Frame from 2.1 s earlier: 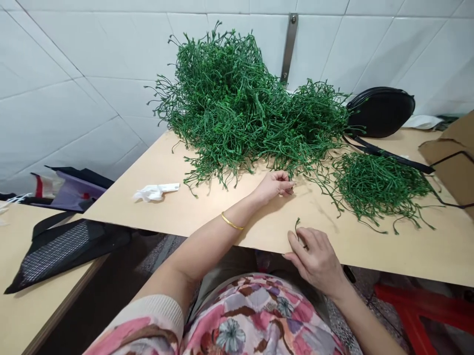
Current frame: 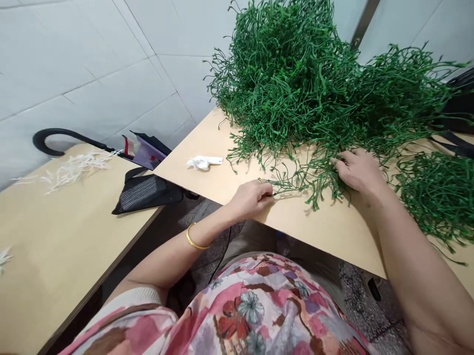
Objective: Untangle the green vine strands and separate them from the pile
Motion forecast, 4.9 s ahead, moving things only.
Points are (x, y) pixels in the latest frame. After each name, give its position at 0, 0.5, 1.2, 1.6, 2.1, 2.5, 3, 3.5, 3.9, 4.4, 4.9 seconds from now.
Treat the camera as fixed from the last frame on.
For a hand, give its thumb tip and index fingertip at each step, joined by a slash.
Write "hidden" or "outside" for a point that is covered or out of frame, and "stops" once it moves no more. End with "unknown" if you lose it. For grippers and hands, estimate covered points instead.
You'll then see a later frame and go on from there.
long branching green vine strand: (298, 182) (305, 184) (312, 181) (308, 196) (318, 196) (312, 196) (264, 140) (302, 214) (316, 223) (328, 231) (327, 224)
left hand: (272, 199)/(266, 201) (294, 193)/(292, 191) (290, 197)/(290, 201) (299, 188)/(293, 196) (309, 186)/(309, 185) (301, 159)/(294, 159) (271, 115)/(257, 127) (306, 207)/(298, 206) (323, 205)/(319, 206) (321, 215)/(324, 215) (329, 218)/(322, 215)
right hand: (337, 159)/(338, 159) (319, 190)/(308, 177) (359, 172)/(344, 167) (338, 181)/(338, 165) (374, 166)/(362, 153) (363, 178)/(363, 159) (325, 190)/(320, 186) (359, 197)/(349, 192) (335, 251)/(329, 239) (334, 239)/(329, 237) (338, 252)/(332, 242)

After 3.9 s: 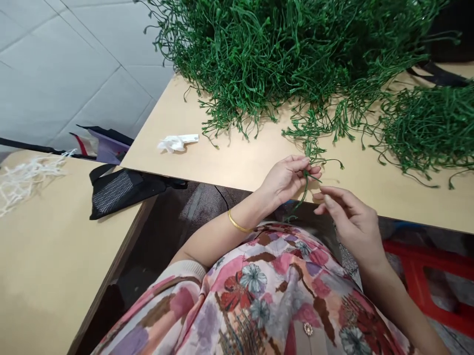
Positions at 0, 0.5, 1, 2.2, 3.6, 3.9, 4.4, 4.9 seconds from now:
long branching green vine strand: (307, 179) (318, 184) (317, 178) (315, 169) (318, 171) (317, 171) (318, 170) (305, 151)
left hand: (311, 161)/(308, 162) (310, 171)/(313, 170) (318, 172)/(311, 170) (326, 134)/(318, 135) (325, 135)/(312, 137) (322, 128)/(309, 134) (322, 128)/(310, 133) (310, 124)/(301, 130)
right hand: (326, 200)/(320, 192) (324, 191)/(320, 190) (329, 200)/(323, 192) (320, 150)/(318, 140) (322, 147)/(320, 154) (328, 148)/(326, 153) (314, 149)/(309, 151) (302, 181)/(301, 192)

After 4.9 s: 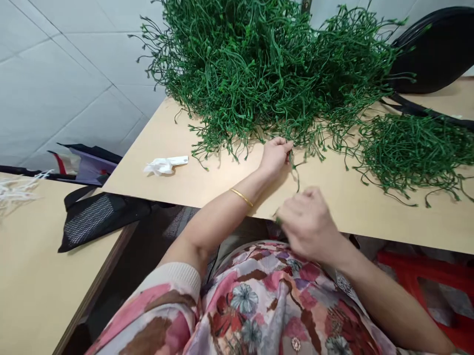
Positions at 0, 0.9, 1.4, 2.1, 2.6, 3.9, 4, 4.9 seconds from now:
long branching green vine strand: (294, 173) (286, 187) (282, 184) (306, 185) (296, 187) (283, 187) (282, 188) (296, 192)
right hand: (292, 207)/(291, 217) (307, 158)/(298, 151) (301, 157)/(297, 150) (302, 158)/(296, 155) (305, 156)/(296, 155) (306, 179)/(316, 191) (313, 171)/(318, 179) (376, 149)/(377, 155)

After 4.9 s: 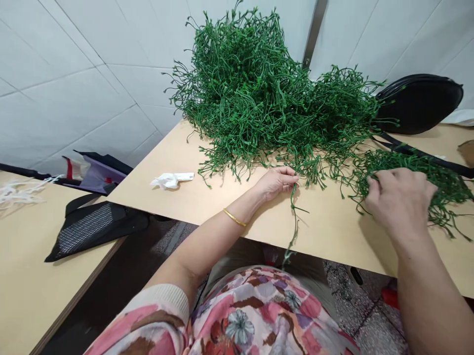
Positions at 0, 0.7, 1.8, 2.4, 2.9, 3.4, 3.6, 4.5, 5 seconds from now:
long branching green vine strand: (295, 217) (280, 214) (265, 213) (275, 216) (269, 216) (296, 214) (284, 212) (265, 218) (276, 215)
left hand: (300, 179)/(292, 177) (299, 187)/(298, 180) (294, 173)/(295, 176) (295, 173)/(292, 178) (299, 174)/(295, 182) (300, 176)/(297, 181) (297, 175)/(292, 179) (297, 180)/(293, 178) (298, 179)/(302, 178)
right hand: (369, 182)/(370, 187) (363, 176)/(365, 177) (312, 175)/(304, 167) (302, 181)/(296, 184) (296, 181)/(294, 194) (298, 180)/(298, 190) (295, 184)/(292, 190) (370, 170)/(367, 166) (307, 177)/(300, 176)

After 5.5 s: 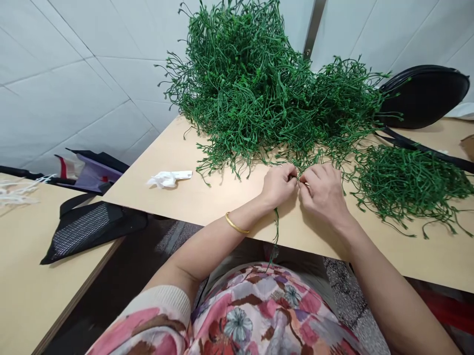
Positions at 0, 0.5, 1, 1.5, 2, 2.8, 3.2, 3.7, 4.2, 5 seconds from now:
long branching green vine strand: (277, 217) (276, 227) (271, 209) (259, 208) (247, 200) (253, 202) (274, 207) (274, 214) (285, 213) (279, 215)
left hand: (292, 180)/(295, 182) (290, 188)/(294, 191) (293, 170)/(288, 176) (272, 150)/(273, 156) (290, 167)/(290, 167) (301, 176)/(295, 175) (299, 179)/(297, 178) (298, 186)/(298, 185) (295, 177)/(292, 178) (302, 182)/(297, 181)
right hand: (302, 184)/(301, 187) (299, 191)/(298, 199) (378, 174)/(377, 182) (302, 172)/(298, 158) (337, 157)/(324, 151) (310, 174)/(305, 183) (321, 167)/(310, 170) (304, 180)/(305, 187) (308, 176)/(305, 182) (295, 180)/(296, 185)

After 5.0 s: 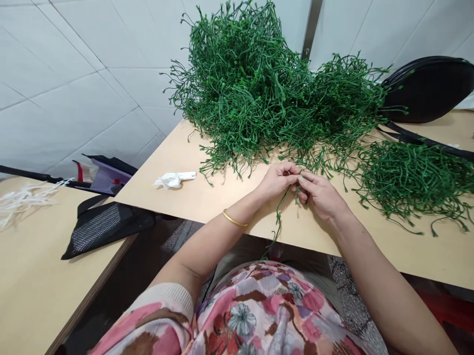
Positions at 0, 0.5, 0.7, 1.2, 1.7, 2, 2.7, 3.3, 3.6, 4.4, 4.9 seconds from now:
long branching green vine strand: (280, 212) (283, 208) (289, 213) (297, 203) (311, 205) (296, 199) hidden hidden hidden hidden hidden
tangled green vine strand: hidden hidden hidden hidden hidden hidden (332, 164) (321, 165) (304, 165) (309, 164) (308, 167)
left hand: (302, 180)/(297, 179) (301, 177)/(296, 179) (302, 179)/(296, 180) (293, 169)/(289, 172) (293, 163)/(285, 167) (293, 164)/(284, 168) (324, 166)/(317, 175) (308, 151)/(311, 147) (294, 152)/(288, 156) (295, 149)/(296, 151) (299, 174)/(298, 168)
right hand: (295, 178)/(297, 183) (296, 183)/(300, 178) (299, 177)/(298, 179) (301, 185)/(299, 195) (363, 173)/(366, 166) (293, 212)/(294, 200) (361, 286)/(358, 281) (351, 173)/(339, 168) (326, 142)/(320, 144) (327, 149)/(324, 151) (341, 178)/(333, 171)

